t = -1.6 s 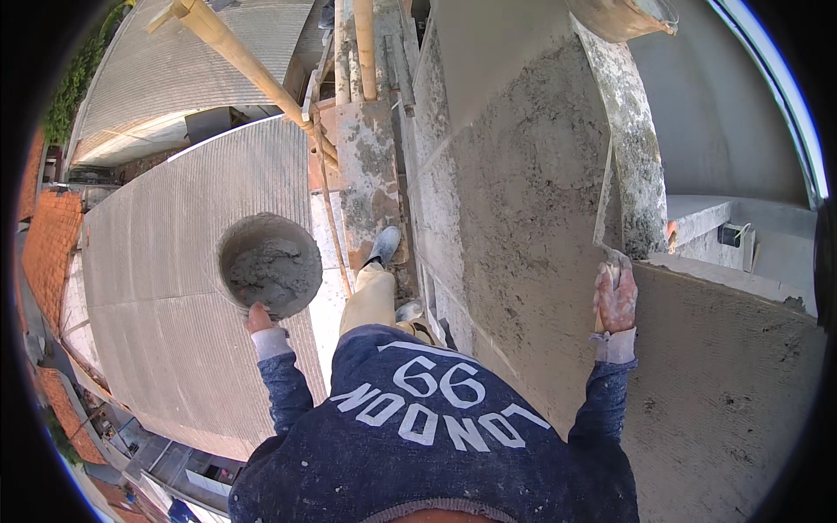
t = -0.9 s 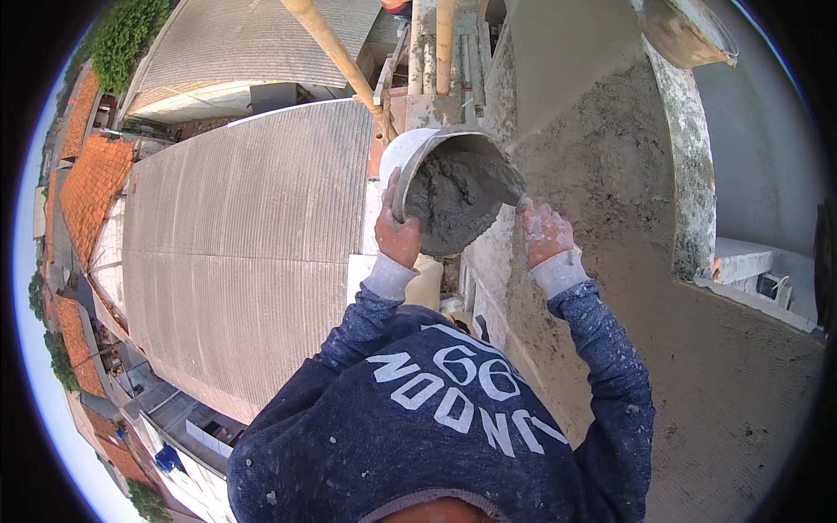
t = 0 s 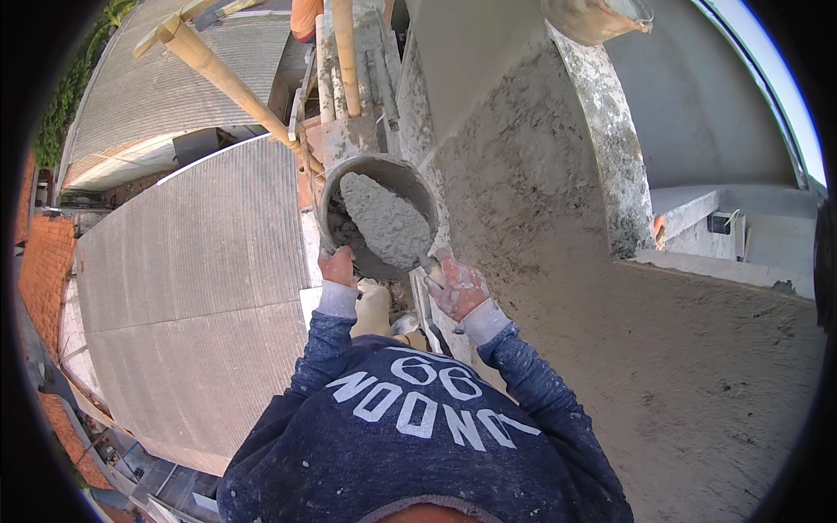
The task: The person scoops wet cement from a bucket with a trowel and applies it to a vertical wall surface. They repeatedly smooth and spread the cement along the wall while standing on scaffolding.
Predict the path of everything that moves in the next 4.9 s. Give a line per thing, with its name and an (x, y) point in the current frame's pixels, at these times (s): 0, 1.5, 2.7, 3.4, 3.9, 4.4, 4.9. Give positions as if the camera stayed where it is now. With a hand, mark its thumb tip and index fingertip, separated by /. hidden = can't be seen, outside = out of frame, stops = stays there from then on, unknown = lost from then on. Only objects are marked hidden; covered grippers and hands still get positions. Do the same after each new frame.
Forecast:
white cement bucket: (379, 217) (286, 289) (406, 221) (447, 217) (441, 222) (450, 227) (428, 221)
pointed trowel with wooden handle: (394, 228) (574, 229) (463, 213) (461, 249) (445, 256) (424, 239) (442, 231)
left hand: (348, 251)/(341, 238) (277, 328)/(280, 326) (372, 253)/(359, 212) (400, 242)/(400, 215) (395, 234)/(394, 200) (399, 244)/(399, 207) (390, 245)/(383, 219)
right hand: (429, 288)/(442, 257) (576, 278)/(591, 265) (492, 263)/(494, 235) (500, 284)/(513, 263) (477, 297)/(484, 283) (430, 292)/(440, 289) (452, 289)/(472, 278)

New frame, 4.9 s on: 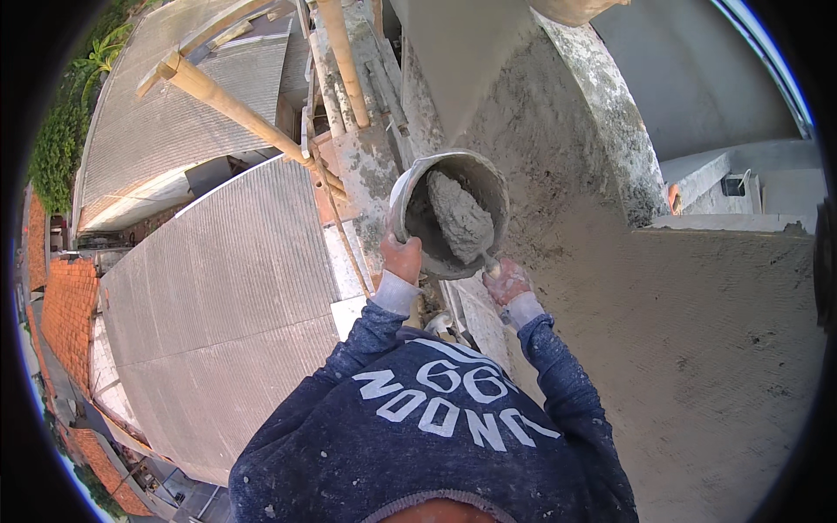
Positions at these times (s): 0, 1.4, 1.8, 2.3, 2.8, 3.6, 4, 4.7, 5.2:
white cement bucket: (450, 214) (305, 286) (331, 262) (340, 277) (330, 279) (421, 189) (460, 186) (446, 179) (390, 181)
pointed trowel with wooden handle: (464, 224) (513, 115) (576, 155) (602, 187) (450, 122) (484, 180) (466, 228) (470, 205) (443, 177)
left hand: (417, 242)/(407, 218) (300, 326)/(300, 323) (315, 300)/(314, 298) (329, 314)/(329, 315) (318, 313)/(316, 316) (394, 218)/(375, 182) (424, 222)/(424, 171) (411, 205)/(403, 186) (372, 211)/(365, 197)
right hand: (481, 279)/(499, 266) (521, 146)/(536, 140) (582, 199)/(597, 190) (611, 244)/(627, 231) (533, 166)/(523, 137) (522, 223)/(524, 203) (492, 263)/(502, 240) (492, 260)/(509, 246) (497, 226)/(502, 203)

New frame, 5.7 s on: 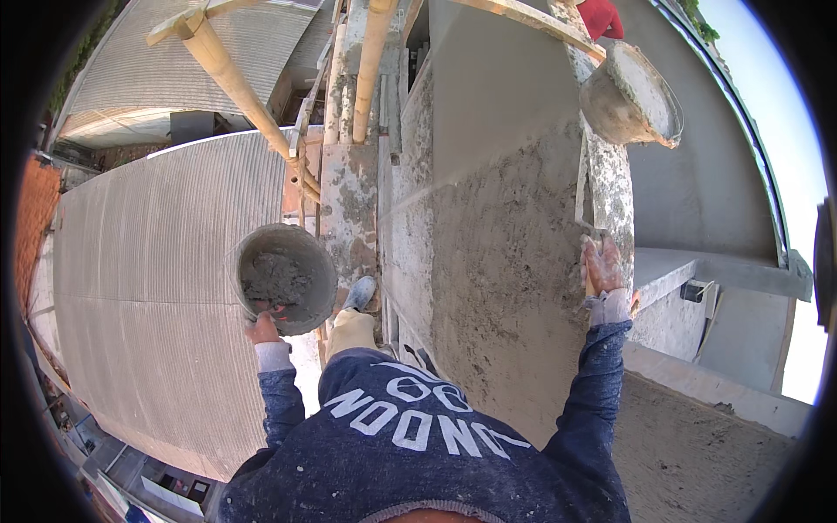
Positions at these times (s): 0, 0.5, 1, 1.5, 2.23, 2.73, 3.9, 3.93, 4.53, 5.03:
white cement bucket: (285, 278) (292, 278) (314, 266) (289, 284) (294, 278) (316, 299) (292, 300) (294, 301) (309, 311) (296, 319)
pointed trowel with wooden handle: (583, 196) (558, 179) (560, 224) (560, 170) (567, 211) (481, 256) (541, 206) (542, 208) (567, 252) (402, 293)
left hand: (266, 313)/(259, 309) (270, 315)/(274, 312) (287, 298)/(282, 291) (269, 321)/(268, 322) (266, 312)/(265, 306) (288, 330)/(288, 327) (264, 332)/(267, 332) (265, 332)/(268, 331) (286, 345)/(287, 338) (277, 356)/(275, 350)
right hand: (587, 244)/(596, 236) (553, 218)/(569, 214) (567, 279)/(589, 259) (560, 212)/(573, 208) (557, 255)/(571, 250) (530, 310)/(539, 280) (534, 245)/(548, 241) (536, 247)/(550, 242) (556, 296)/(573, 288) (460, 338)/(462, 311)

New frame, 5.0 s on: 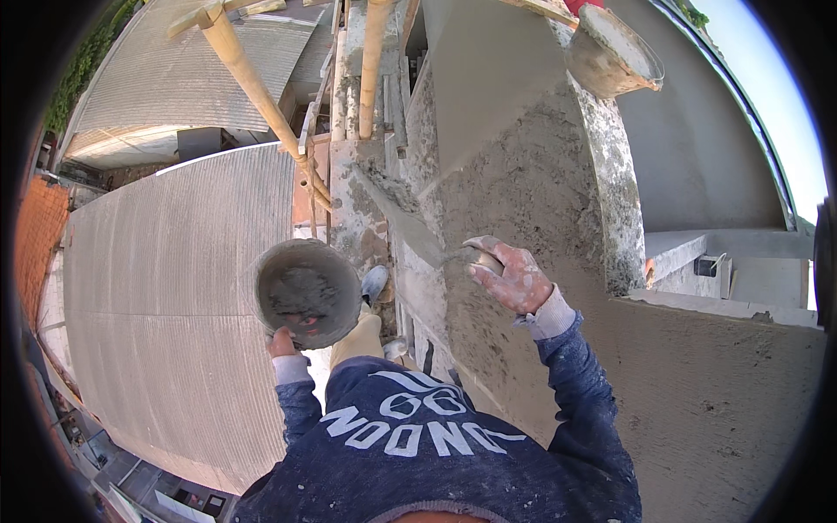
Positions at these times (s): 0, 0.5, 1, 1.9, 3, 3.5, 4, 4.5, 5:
white cement bucket: (307, 293) (285, 307) (298, 271) (294, 270) (316, 288) (326, 291) (299, 307) (283, 306) (302, 272)
pointed trowel with wooden handle: (413, 229) (396, 193) (507, 188) (512, 171) (568, 230) (581, 276) (441, 247) (498, 216) (562, 239)
left hand: (287, 330)/(285, 326) (268, 345)/(269, 341) (277, 311)/(277, 309) (269, 305)/(267, 300) (287, 320)/(287, 313) (299, 325)/(302, 324) (278, 341)/(282, 339) (262, 342)/(265, 338) (271, 303)/(275, 304)
right hand: (474, 272)/(475, 246) (434, 228)/(439, 210) (503, 208)/(513, 207) (507, 200)/(520, 199) (560, 277)/(575, 269) (574, 324)/(590, 314) (493, 264)/(492, 253) (494, 235)/(507, 233) (557, 282)/(570, 276)

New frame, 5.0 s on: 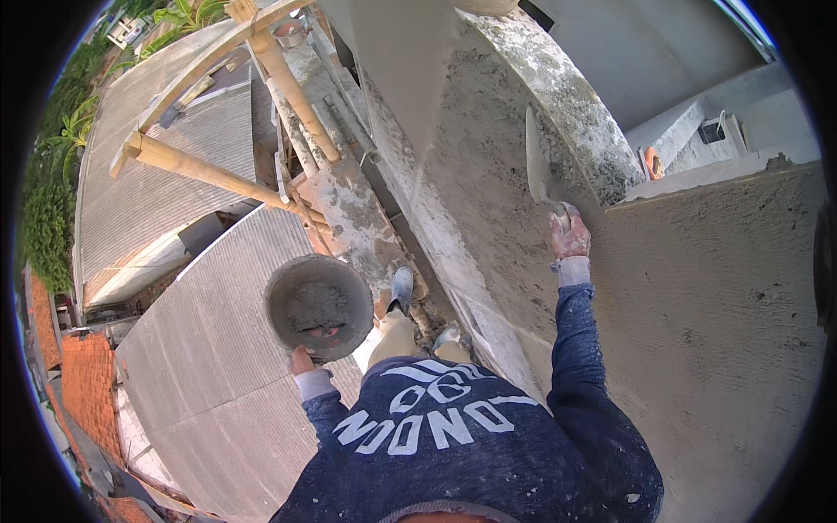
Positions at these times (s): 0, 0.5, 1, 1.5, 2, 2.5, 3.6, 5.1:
white cement bucket: (318, 309) (345, 310) (352, 293) (392, 250) (408, 246) (408, 255) (305, 378) (324, 357)
pointed trowel with wooden handle: (538, 170) (521, 236) (465, 243) (423, 243) (410, 265) (424, 262) (510, 205) (413, 238)
left hand: (302, 347)/(307, 346) (329, 349)/(331, 346) (333, 332)/(332, 330) (377, 291)/(356, 254) (379, 287)/(368, 264) (379, 289)/(371, 274) (309, 414)/(315, 412) (325, 394)/(328, 390)
right hand: (551, 215)/(563, 203) (557, 289)/(566, 264) (497, 282)/(503, 260) (474, 264)/(469, 239) (445, 314)/(455, 290) (456, 307)/(466, 282) (519, 237)/(532, 222) (461, 222)/(463, 214)

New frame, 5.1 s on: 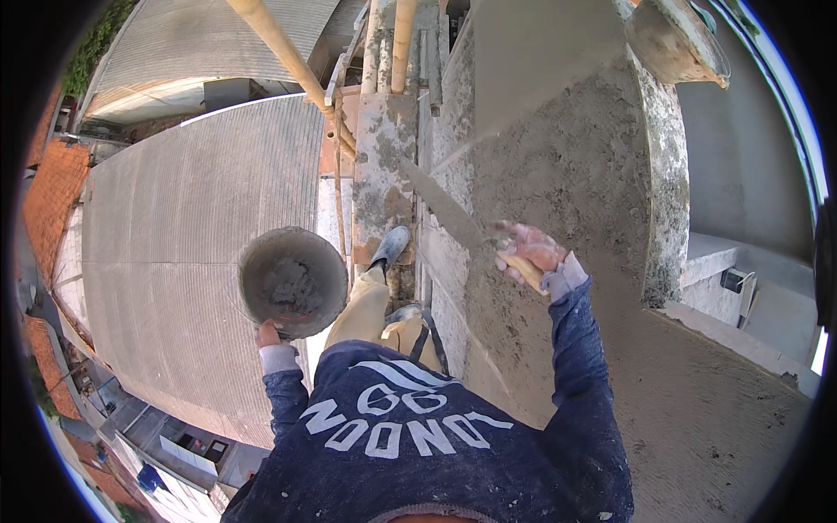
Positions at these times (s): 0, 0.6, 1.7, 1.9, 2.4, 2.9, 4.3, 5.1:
white cement bucket: (292, 282) (312, 247) (450, 242) (468, 259) (451, 240) (358, 235) (259, 301) (289, 292)
pointed trowel with wooden handle: (455, 220) (451, 274) (456, 274) (456, 266) (441, 255) (406, 273) (508, 250) (497, 261)
left hand: (274, 321)/(279, 318) (285, 285)/(286, 281) (397, 253)/(401, 227) (404, 272)/(422, 236) (397, 260)/(399, 234) (318, 263)/(311, 256) (236, 339)/(238, 335) (267, 331)/(270, 329)
right hand: (513, 234)/(514, 225) (451, 323)/(467, 304) (480, 326)/(489, 296) (475, 316)/(489, 293) (433, 317)/(451, 301) (413, 327)/(429, 308) (505, 274)/(516, 271) (492, 302)/(506, 296)

